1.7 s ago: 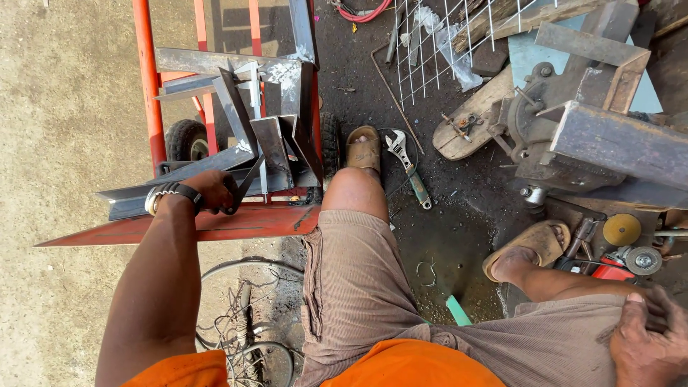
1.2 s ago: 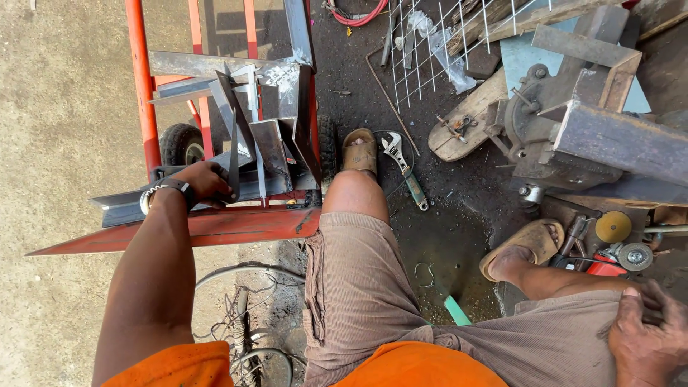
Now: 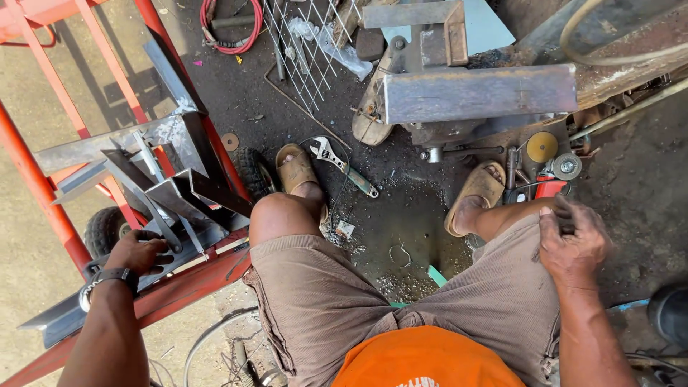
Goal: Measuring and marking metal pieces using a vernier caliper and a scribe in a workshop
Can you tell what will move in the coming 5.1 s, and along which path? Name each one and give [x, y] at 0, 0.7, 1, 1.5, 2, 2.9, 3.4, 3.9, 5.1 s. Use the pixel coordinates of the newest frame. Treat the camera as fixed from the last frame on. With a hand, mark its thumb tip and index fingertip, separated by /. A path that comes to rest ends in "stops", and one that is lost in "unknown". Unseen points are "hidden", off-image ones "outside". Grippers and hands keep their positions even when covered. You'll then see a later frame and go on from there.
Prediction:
short steel angle iron piece: [480, 94] [480, 94] [480, 94] [480, 94] [453, 108] [451, 94] [459, 84] [458, 116] [488, 97]
steel vise handle: [462, 152] [462, 152] [451, 148] [421, 153] [428, 149] [422, 152] [407, 151] [429, 159] [432, 156]
left hand: [155, 241]/[160, 236] [354, 186]/[352, 177] [425, 155]/[409, 151] [378, 152]/[377, 156] [340, 100]/[320, 86] [328, 112]/[305, 92] [390, 140]/[385, 142] [430, 187]/[399, 147] [416, 133]/[411, 138]
right hand: [550, 211]/[560, 198] [497, 142]/[505, 128] [482, 148]/[482, 144] [484, 145]/[488, 138] [486, 122]/[490, 116] [489, 97]/[492, 88] [491, 91]/[492, 85] [501, 117]/[498, 93] [529, 101]/[528, 88]

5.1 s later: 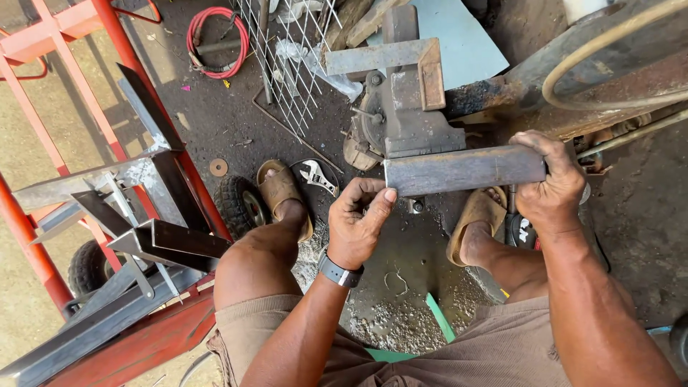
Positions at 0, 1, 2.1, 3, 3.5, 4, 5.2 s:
short steel angle iron piece: [464, 170] [434, 175] [546, 167] [358, 278] [328, 294] [313, 293] [361, 295]
left hand: [392, 194]/[388, 197] [364, 194]/[364, 185] [459, 294]/[466, 266] [387, 283]/[382, 267] [362, 311]/[364, 277] [341, 304]/[355, 306] [381, 321]/[370, 329]
right hand: [522, 154]/[520, 140] [498, 160]/[477, 143] [622, 179]/[612, 136] [460, 382]/[466, 376] unknown

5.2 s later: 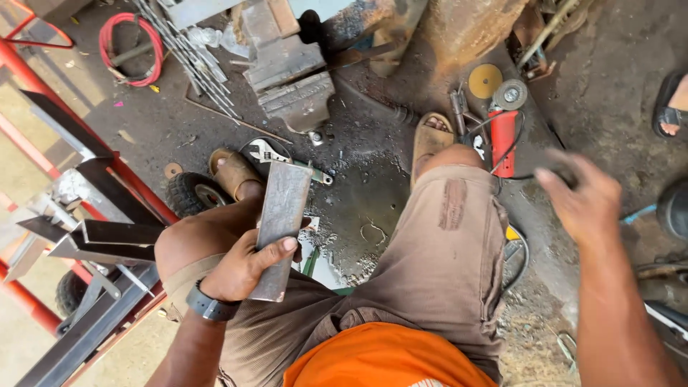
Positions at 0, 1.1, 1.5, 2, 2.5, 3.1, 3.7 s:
short steel angle iron piece: [279, 230] [266, 176] [248, 100] [241, 73] [246, 64] [242, 59] [253, 62]
steel vise handle: [316, 139] [316, 139] [316, 139] [316, 139] [316, 139] [291, 140] [323, 108]
left hand: [290, 243]/[292, 256] [233, 250]/[225, 184] [170, 77]/[188, 97] [150, 50]/[182, 54] [176, 50]/[198, 50] [166, 38]/[184, 28] [173, 45]/[191, 35]
right hand: [540, 175]/[549, 157] [313, 189]/[280, 127] [301, 121]/[275, 55] [298, 99]/[271, 31] [306, 65]/[303, 4] [295, 171]/[308, 180] [348, 138]/[352, 104]

